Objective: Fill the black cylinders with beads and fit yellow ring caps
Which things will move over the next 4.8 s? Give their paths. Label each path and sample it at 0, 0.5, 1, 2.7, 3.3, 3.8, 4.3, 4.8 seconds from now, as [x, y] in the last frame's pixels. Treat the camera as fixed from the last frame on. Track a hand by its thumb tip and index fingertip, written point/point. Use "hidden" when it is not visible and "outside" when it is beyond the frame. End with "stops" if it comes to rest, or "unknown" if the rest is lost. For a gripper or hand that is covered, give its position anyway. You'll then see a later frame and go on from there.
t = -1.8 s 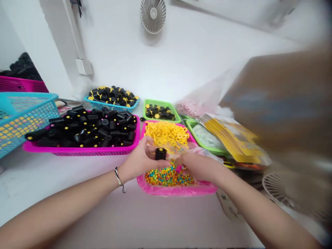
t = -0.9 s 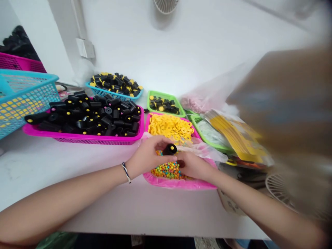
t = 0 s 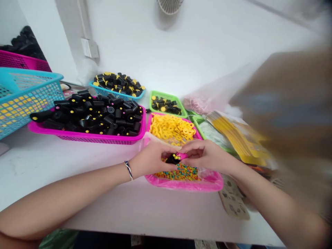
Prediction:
small pink scoop: [182, 156] [189, 151] [186, 172] stops
black cylinder: [173, 159] [173, 160] [173, 163] [168, 163] [180, 169] [158, 158] hidden hidden
yellow ring cap: hidden hidden [183, 139] [172, 151] [181, 167] [161, 161] hidden hidden
left hand: [177, 168]/[186, 156] [178, 169]/[180, 158] [177, 172]/[178, 161] [167, 136]/[179, 152] [184, 171]/[187, 158] [145, 154]/[164, 141] [77, 115]/[78, 103] [82, 106]/[80, 103]
right hand: [185, 162]/[179, 155] [193, 160]/[182, 153] [179, 141]/[182, 141] [173, 168]/[172, 147] [190, 174]/[182, 145] [159, 155]/[156, 148] [157, 89]/[158, 92] [87, 117]/[89, 112]

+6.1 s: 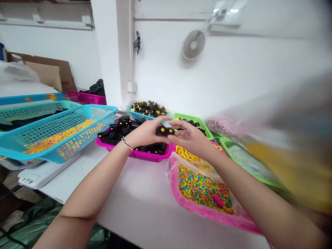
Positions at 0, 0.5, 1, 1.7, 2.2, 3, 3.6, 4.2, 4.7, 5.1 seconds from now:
small pink scoop: [218, 201] hidden hidden [204, 189] [210, 176] [220, 195] [209, 189] [215, 174] [203, 166] [203, 161]
black cylinder: [161, 131] [191, 171] [192, 174] [191, 172] [193, 175] [191, 170] [188, 165] [191, 170] stops
black cylinder: [169, 131] [200, 168] [200, 173] [200, 172] [201, 179] [201, 173] [198, 168] [201, 173] stops
left hand: [171, 142]/[172, 122] [205, 178]/[207, 165] [205, 183]/[206, 170] [203, 183]/[204, 167] [203, 192]/[208, 177] [205, 187]/[207, 167] [202, 180]/[201, 167] [206, 186]/[204, 171] [207, 185]/[200, 175] [207, 186]/[199, 176]
right hand: [170, 139]/[170, 128] [217, 200]/[215, 198] unknown

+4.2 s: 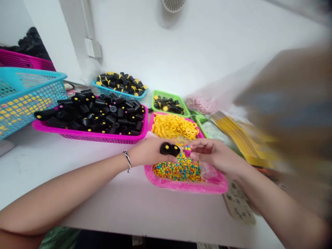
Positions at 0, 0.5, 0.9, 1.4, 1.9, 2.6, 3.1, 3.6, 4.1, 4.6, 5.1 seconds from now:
small pink scoop: [188, 151] [176, 144] [177, 139] [193, 165] stops
black cylinder: [165, 149] [166, 148] [167, 148] [165, 150] [160, 138] [164, 144] [166, 151] [164, 150] [162, 149] [165, 154] [164, 147]
black cylinder: [175, 151] [174, 151] [175, 150] [175, 152] [170, 142] [178, 147] [182, 155] [184, 156] [183, 152] [185, 157] [179, 149]
yellow ring cap: hidden hidden hidden [181, 144] [173, 137] [181, 143] [184, 151] [186, 149] [185, 145] [186, 150] [179, 145]
left hand: [179, 163]/[179, 148] [179, 162]/[175, 152] [180, 162]/[173, 153] [179, 163]/[177, 152] [177, 151]/[174, 146] [189, 159]/[186, 156] [193, 167]/[188, 160] [197, 165]/[192, 162] [192, 161]/[178, 126] [192, 174]/[181, 127] [186, 157]/[175, 130]
right hand: [189, 157]/[186, 149] [178, 148]/[171, 143] [181, 140]/[172, 137] [181, 146]/[177, 143] [183, 140]/[174, 136] [193, 153]/[184, 143] [179, 167]/[179, 150] [181, 166]/[185, 147] [183, 161]/[212, 165] [182, 170]/[192, 148] [182, 158]/[178, 142]

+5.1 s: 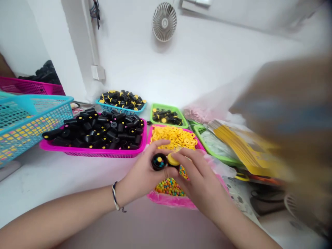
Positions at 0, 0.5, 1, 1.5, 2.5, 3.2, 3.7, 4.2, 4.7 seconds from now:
black cylinder: [159, 162] [157, 156] [164, 169] [166, 176] [160, 158] [165, 173] [163, 170] [168, 181] [172, 187]
black cylinder: [173, 163] [180, 169] [177, 110] hidden hidden hidden hidden hidden hidden
yellow ring cap: hidden hidden hidden [162, 146] [175, 167] [171, 171] [163, 162] [169, 167] [173, 173]
left hand: [180, 171]/[170, 143] [173, 162]/[173, 143] [182, 182]/[178, 162] [183, 193]/[181, 179] [176, 168]/[166, 145] [181, 190]/[175, 155] [164, 155]/[168, 157] [162, 158]/[171, 157] [167, 172]/[174, 154]
right hand: [177, 171]/[172, 156] [182, 175]/[177, 155] [178, 115]/[180, 108] [163, 147]/[162, 147] [188, 175]/[182, 179] [173, 167]/[167, 164] [165, 193]/[162, 158] [173, 183]/[185, 169] [174, 182]/[166, 168]

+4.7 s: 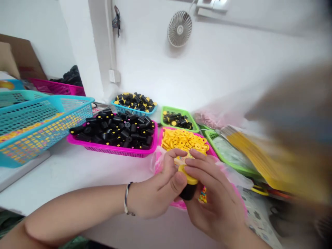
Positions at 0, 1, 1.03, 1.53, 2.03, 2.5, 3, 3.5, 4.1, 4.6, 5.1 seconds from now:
small pink scoop: [202, 187] [202, 187] [202, 187] [202, 187] [202, 187] [202, 187] [202, 187] [205, 183] [199, 182] [193, 181] [202, 169]
black cylinder: hidden hidden hidden hidden [125, 139] [187, 166] [180, 159] [178, 156] [182, 160] [181, 159] [184, 167]
black cylinder: hidden hidden hidden hidden [136, 132] [203, 152] [193, 161] [189, 157] [191, 163] [190, 161] [193, 172]
left hand: [186, 173]/[189, 157] [97, 134]/[95, 127] [98, 133]/[94, 127] [102, 129]/[95, 131] [135, 122]/[136, 130] [196, 151]/[191, 149] [197, 168]/[185, 160] [195, 163]/[191, 154] [196, 171]/[194, 156] [195, 169]/[193, 155] [197, 183]/[198, 169]
right hand: [189, 185]/[184, 169] [168, 126]/[168, 118] [168, 129]/[168, 122] [185, 159]/[180, 157] [195, 165]/[188, 153] [208, 158]/[202, 138] [205, 162]/[192, 152] [208, 184]/[205, 185] [203, 181]/[197, 185] [191, 186]/[185, 180] [203, 173]/[199, 168]

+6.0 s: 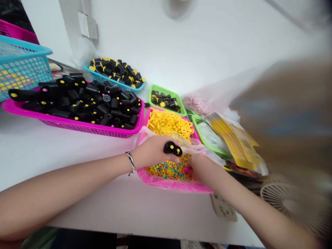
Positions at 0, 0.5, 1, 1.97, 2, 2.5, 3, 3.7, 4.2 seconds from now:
small pink scoop: [182, 155] [178, 164] [187, 150] [183, 144] [182, 143] [182, 140] [182, 163] [179, 146] [191, 155]
left hand: [179, 161]/[180, 149] [180, 159]/[180, 148] [179, 162]/[180, 150] [179, 164]/[176, 155] [179, 164]/[175, 155] [182, 164]/[178, 154] [180, 163]/[178, 154] [181, 166]/[174, 155] [182, 166]/[176, 156]
right hand: [189, 169]/[193, 175] [177, 166]/[175, 167] [188, 154]/[183, 150] [187, 146]/[180, 141] [187, 144]/[179, 139] [198, 147]/[184, 137] [180, 169]/[178, 172] [188, 144]/[174, 141] [191, 160]/[185, 158]

